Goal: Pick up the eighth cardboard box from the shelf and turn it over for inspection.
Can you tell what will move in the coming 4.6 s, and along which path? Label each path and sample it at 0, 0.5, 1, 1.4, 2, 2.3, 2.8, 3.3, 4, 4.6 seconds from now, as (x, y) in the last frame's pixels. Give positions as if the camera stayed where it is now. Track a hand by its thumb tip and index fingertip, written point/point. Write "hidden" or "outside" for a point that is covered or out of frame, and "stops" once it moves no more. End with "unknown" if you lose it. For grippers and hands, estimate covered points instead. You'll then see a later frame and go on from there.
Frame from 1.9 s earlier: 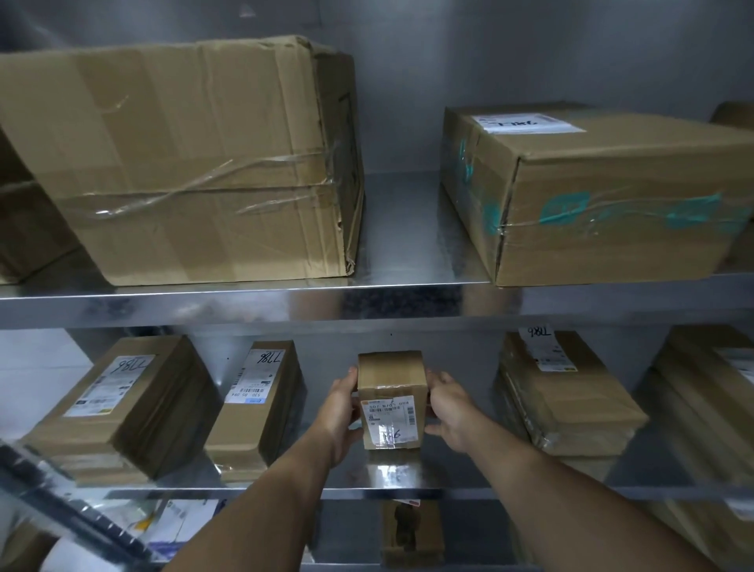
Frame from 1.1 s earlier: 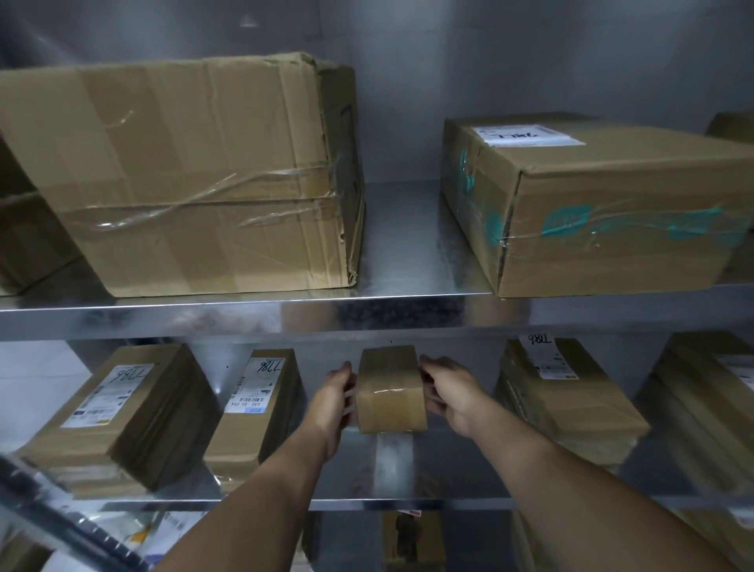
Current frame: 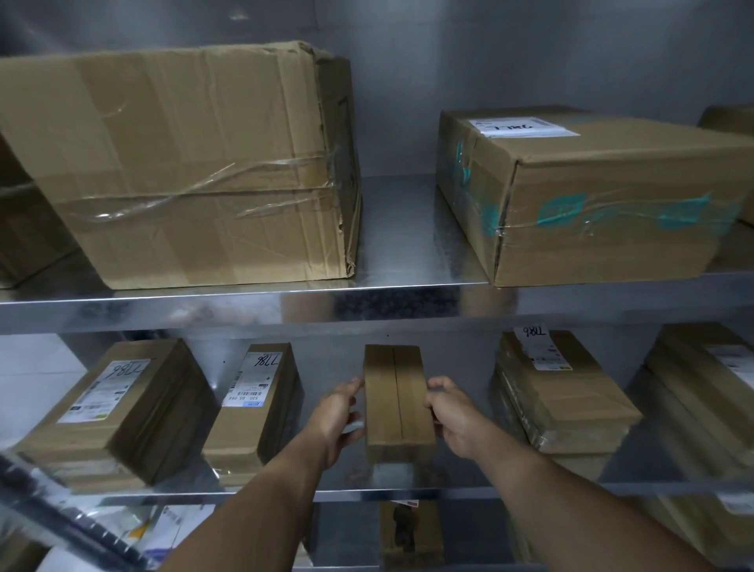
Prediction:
small cardboard box with white label: (398, 403) (395, 397) (394, 396) (388, 395) (386, 405) (384, 400) (381, 401) (382, 401) (383, 400) (381, 406)
left hand: (358, 379)/(366, 382) (361, 373)/(375, 378) (370, 383)/(376, 369) (362, 388)/(367, 375) (359, 373)/(375, 376) (356, 389)/(367, 375) (352, 392)/(367, 375) (350, 369)/(367, 374) (361, 376)/(378, 382) (357, 368)/(367, 375)
right hand: (426, 403)/(421, 388) (410, 374)/(407, 369) (415, 382)/(399, 388) (409, 385)/(397, 385) (409, 374)/(401, 375) (407, 374)/(400, 378) (402, 379)/(396, 382) (407, 370)/(396, 372) (405, 376)/(397, 376) (407, 364)/(400, 370)

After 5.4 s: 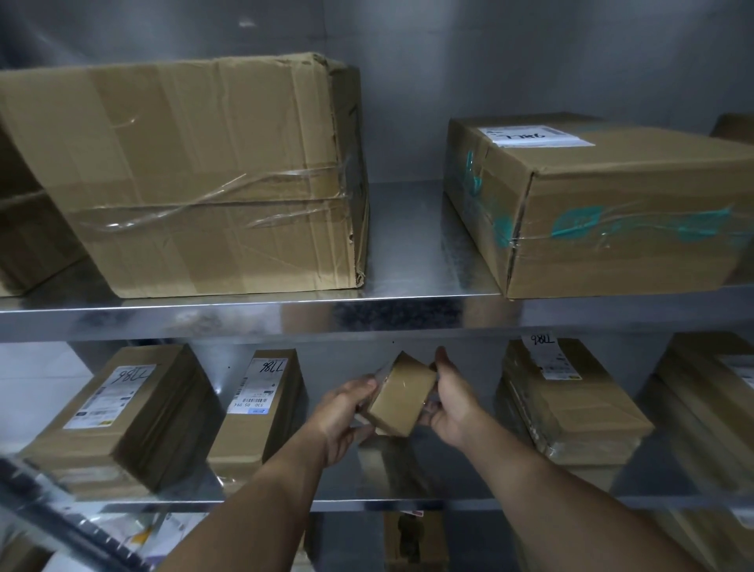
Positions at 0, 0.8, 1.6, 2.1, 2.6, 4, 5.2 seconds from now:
small cardboard box with white label: (399, 396) (391, 392) (401, 430) (401, 429) (398, 412) (397, 408) (400, 434)
left hand: (375, 383)/(380, 381) (372, 394)/(357, 365) (385, 431)/(382, 429) (384, 434)/(378, 427) (377, 394)/(369, 383) (382, 368)/(372, 376) (375, 439)/(371, 440)
right hand: (433, 350)/(417, 365) (426, 388)/(414, 391) (411, 434)/(416, 434) (414, 438)/(421, 433) (417, 382)/(417, 391) (410, 366)/(413, 380) (411, 439)/(426, 422)

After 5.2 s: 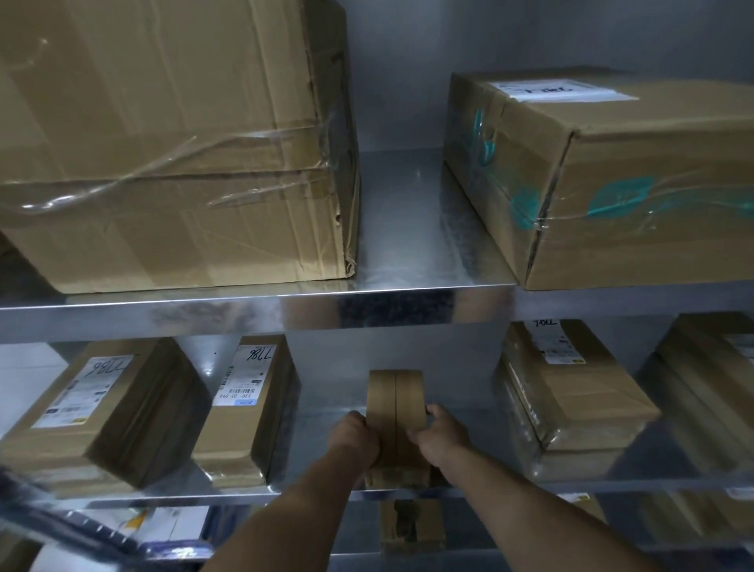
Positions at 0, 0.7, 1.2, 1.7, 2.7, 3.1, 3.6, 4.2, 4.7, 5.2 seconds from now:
small cardboard box with white label: (396, 422) (395, 408) (397, 402) (392, 417) (390, 400) (388, 406) (388, 411) (392, 403) (384, 422) (386, 424)
left hand: (370, 428)/(365, 428) (373, 423)/(372, 415) (365, 391)/(369, 392) (383, 411)/(373, 402) (368, 358)/(376, 378) (381, 366)/(383, 380) (384, 379)/(383, 390) (369, 358)/(376, 384) (379, 411)/(375, 420) (377, 416)/(371, 417)
right hand: (407, 428)/(423, 408) (405, 422)/(418, 398) (410, 400)/(414, 379) (384, 407)/(388, 418) (420, 354)/(409, 389) (389, 367)/(391, 380) (389, 377)/(394, 385) (412, 351)/(398, 374) (383, 410)/(392, 410) (388, 415)/(394, 413)

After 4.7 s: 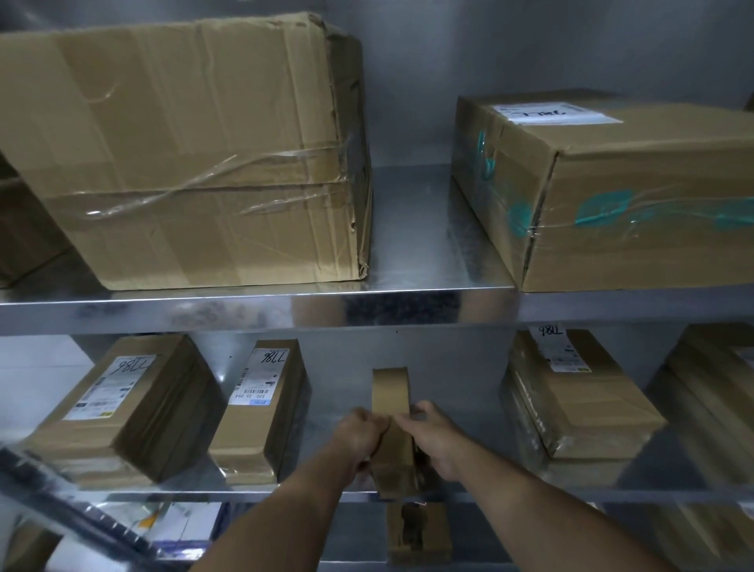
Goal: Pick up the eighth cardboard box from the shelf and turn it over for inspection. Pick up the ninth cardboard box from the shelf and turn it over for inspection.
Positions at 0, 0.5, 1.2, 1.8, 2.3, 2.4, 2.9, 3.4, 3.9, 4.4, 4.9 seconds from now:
small cardboard box with white label: (392, 425) (395, 427) (397, 402) (400, 391) (395, 410) stops
left hand: (387, 413)/(383, 422) (386, 419)/(380, 420) (358, 398)/(380, 411) (371, 378)/(385, 390) (376, 400)/(386, 413) (377, 401)/(387, 413) (387, 406)/(391, 418) (373, 398)/(370, 402) (411, 377)/(417, 384) (504, 366)/(502, 376) (552, 368)/(548, 372)
right hand: (392, 413)/(400, 414) (396, 418)/(402, 417) (421, 397)/(414, 383) (435, 388)/(424, 389) (424, 413)/(411, 424) (423, 414)/(411, 425) (422, 421)/(408, 426) (426, 412)/(418, 409) (451, 381)/(445, 394) (546, 365)/(541, 376) (624, 354)/(616, 361)

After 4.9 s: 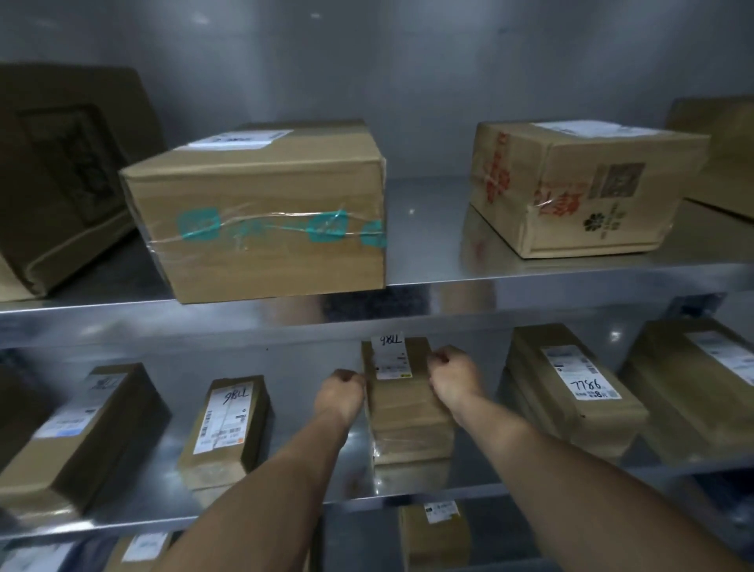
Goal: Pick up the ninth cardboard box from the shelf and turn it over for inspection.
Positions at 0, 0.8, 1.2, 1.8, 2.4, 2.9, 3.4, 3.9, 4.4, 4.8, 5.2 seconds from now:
medium taped cardboard box with overhanging label: (406, 397) (398, 391) (393, 388) (390, 388) (389, 397) (382, 368) (385, 387) (385, 394) (385, 393) (378, 391) (384, 393)
left hand: (362, 375)/(363, 379) (348, 354)/(372, 379) (344, 360)/(364, 385) (333, 371)/(353, 396) (345, 377)/(362, 408) (329, 378)/(346, 389) (338, 369)/(355, 390) (347, 359)/(349, 374) (317, 358)/(333, 390) (329, 353)/(347, 376) (333, 354)/(355, 367)
right hand: (429, 357)/(423, 364) (438, 365)/(428, 385) (444, 369)/(433, 388) (430, 360)/(422, 379) (432, 384)/(420, 389) (432, 363)/(424, 371) (434, 347)/(425, 370) (419, 359)/(419, 377) (429, 369)/(430, 363) (419, 374)/(409, 378) (407, 359)/(391, 382)

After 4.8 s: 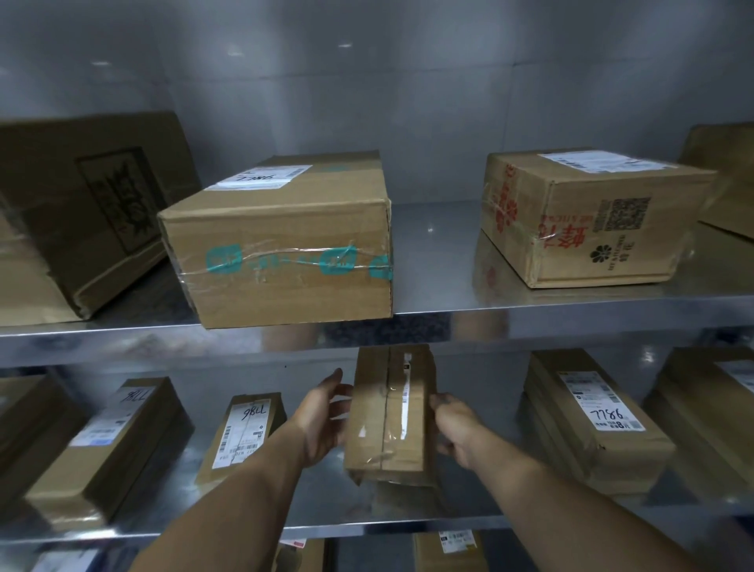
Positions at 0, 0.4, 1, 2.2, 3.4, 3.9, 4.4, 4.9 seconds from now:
left hand: (343, 374)/(360, 398) (346, 375)/(368, 388) (345, 379)/(366, 394) (354, 375)/(371, 395) (360, 379)/(371, 396) (366, 395)/(374, 411) (343, 381)/(360, 390) (364, 409)/(366, 418)
right hand: (432, 397)/(423, 401) (420, 382)/(404, 404) (421, 392)/(412, 414) (425, 383)/(415, 395) (420, 368)/(413, 394) (422, 389)/(417, 403) (441, 398)/(427, 406) (452, 424)/(440, 420)

